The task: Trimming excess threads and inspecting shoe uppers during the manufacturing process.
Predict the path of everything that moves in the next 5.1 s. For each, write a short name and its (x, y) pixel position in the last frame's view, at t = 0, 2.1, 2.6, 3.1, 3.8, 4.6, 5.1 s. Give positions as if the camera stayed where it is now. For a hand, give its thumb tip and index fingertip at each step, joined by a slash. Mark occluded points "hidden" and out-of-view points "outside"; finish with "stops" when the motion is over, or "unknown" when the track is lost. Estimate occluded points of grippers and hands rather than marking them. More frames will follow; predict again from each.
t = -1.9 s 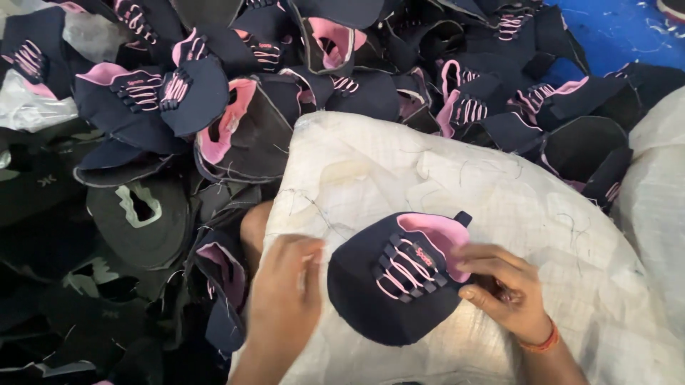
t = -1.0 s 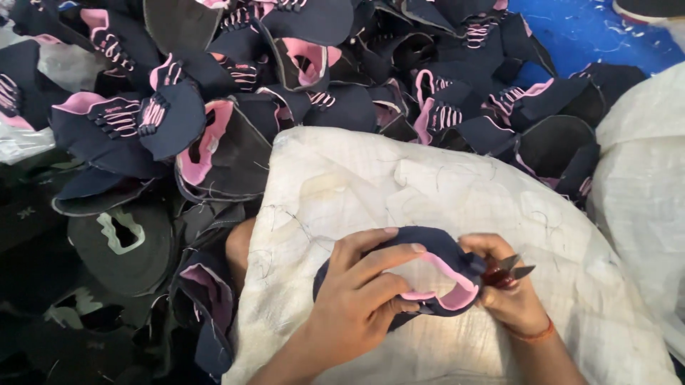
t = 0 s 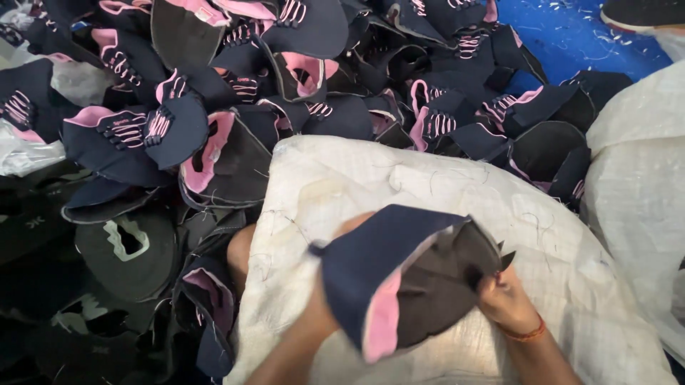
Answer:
navy shoe upper with pink lining and laces: hidden hidden hidden (451, 235) (410, 244) (395, 259) (423, 257)
red-handled thread snips: (503, 265) hidden hidden (625, 195) (500, 213) (500, 251) (520, 234)
left hand: (367, 243)/(369, 228) (412, 303)/(417, 295) (401, 291)/(410, 279) (362, 262)/(365, 236) (363, 284)/(372, 277) (461, 318)/(446, 284) (421, 269)/(418, 274)
right hand: (483, 270)/(469, 236) outside unknown

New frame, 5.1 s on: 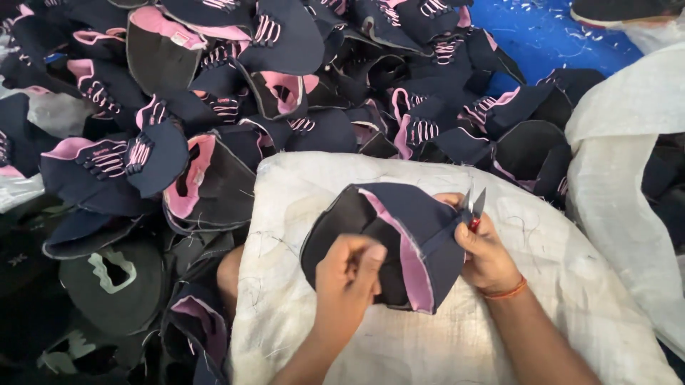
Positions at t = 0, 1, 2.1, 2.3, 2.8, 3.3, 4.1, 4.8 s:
navy shoe upper with pink lining and laces: (387, 244) (378, 243) (383, 271) (381, 278) (394, 295) (380, 292) (377, 301) (360, 296)
red-handled thread snips: (473, 214) (468, 206) (477, 225) (438, 252) (435, 249) (423, 259) stops
left hand: (383, 254)/(381, 260) (430, 306)/(426, 305) (325, 278)/(331, 247) (329, 288)/(332, 263) (368, 310)/(375, 283) (392, 284)/(364, 248) (362, 274)/(372, 266) (336, 284)/(358, 256)
right hand: (459, 227)/(435, 201) (460, 221)/(434, 197) (435, 243)/(446, 206) (417, 274)/(417, 228) (409, 251)/(410, 227) (426, 254)/(405, 233) (397, 251)/(403, 234) (393, 252)/(400, 233)

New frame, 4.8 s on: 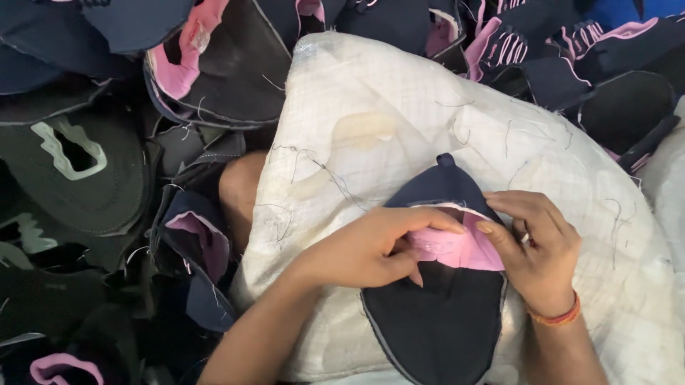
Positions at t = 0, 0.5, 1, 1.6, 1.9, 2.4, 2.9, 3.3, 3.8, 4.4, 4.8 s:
red-handled thread snips: (524, 237) (559, 299) (468, 290) (455, 270) (456, 265) (463, 267) (460, 268) (471, 270) (515, 281) (503, 285) (484, 281)
left hand: (415, 258)/(457, 231) (423, 262)/(437, 240) (418, 254)/(435, 228) (420, 242)/(435, 233) (421, 242)/(435, 234) (419, 248)/(436, 243) (421, 245)/(433, 248) (439, 247)/(453, 230) (427, 257)/(443, 241) (423, 252)/(442, 229) (430, 236)/(432, 218)
right hand: (476, 220)/(495, 200) (505, 279)/(537, 260) (464, 293)/(480, 268) (444, 279)/(471, 263) (444, 276)/(472, 261) (451, 276)/(481, 260) (445, 277)/(474, 261) (452, 274)/(482, 260) (491, 266)/(491, 269) (483, 265)/(490, 264) (467, 270)/(488, 263)

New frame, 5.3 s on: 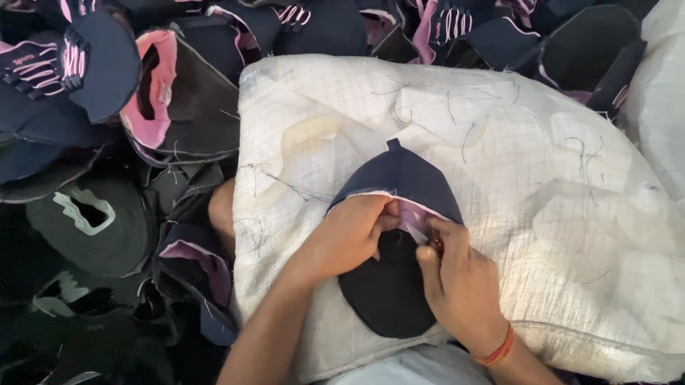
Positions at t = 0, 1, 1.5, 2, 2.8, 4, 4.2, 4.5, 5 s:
navy shoe upper with pink lining and laces: (394, 241) (390, 248) (399, 257) (402, 256) (404, 262) (412, 258) (409, 261) (409, 255) (413, 260)
red-handled thread snips: (426, 238) (415, 234) (421, 238) (420, 243) (407, 235) (407, 236) (409, 234) (438, 238) (458, 245)
left hand: (386, 220)/(397, 212) (376, 247)/(389, 224) (364, 268)/(372, 231) (377, 242)/(379, 229) (378, 241)/(377, 218) (388, 233)/(383, 224) (388, 234)/(383, 229) (389, 285)/(396, 270) (402, 286)/(401, 265)
right hand: (416, 246)/(440, 222) (407, 246)/(430, 229) (409, 247)/(430, 225) (407, 252)/(424, 227) (405, 246)/(425, 238) (407, 250)/(426, 241) (408, 248)/(426, 239) (437, 253)/(444, 231) (459, 258)/(457, 230)

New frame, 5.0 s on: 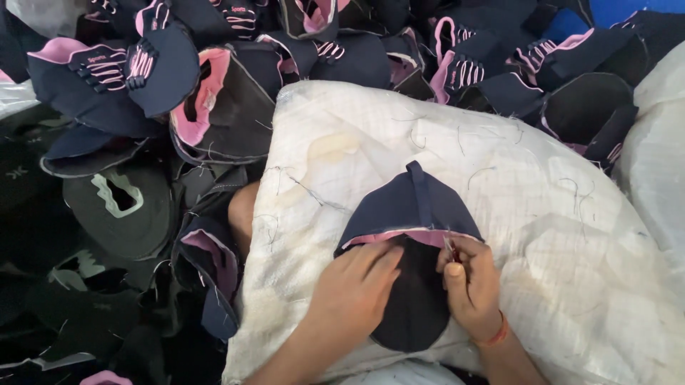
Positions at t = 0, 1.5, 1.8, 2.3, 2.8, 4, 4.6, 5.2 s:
navy shoe upper with pink lining and laces: (409, 259) (420, 141) (411, 136) (415, 141) (409, 146) (435, 110) (432, 104) (424, 107)
red-handled thread snips: (452, 252) (504, 123) (496, 135) (504, 129) (490, 133) (479, 152) (445, 195) (413, 170)
left hand: (397, 277)/(398, 256) (378, 101)/(371, 115) (368, 102)/(369, 110) (376, 119)/(374, 116) (360, 110)/(365, 109) (358, 126)/(369, 154) (370, 123)/(375, 149) (366, 124)/(370, 158)
right hand: (451, 263)/(452, 241) (485, 138)/(489, 130) (472, 146)/(471, 137) (475, 140)/(478, 134) (469, 147)/(468, 132) (451, 147)/(452, 158) (440, 184)/(447, 169) (403, 183)/(420, 162)

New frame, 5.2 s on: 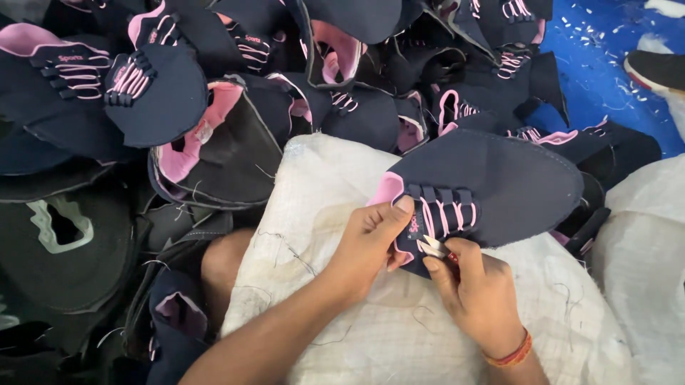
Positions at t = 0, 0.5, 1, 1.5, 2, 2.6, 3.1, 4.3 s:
navy shoe upper with pink lining and laces: (476, 198) (476, 193) (466, 194) (467, 188) stops
left hand: (406, 201)/(403, 238) (409, 208)/(411, 241) (407, 208)/(407, 240) (407, 211)/(409, 240) stops

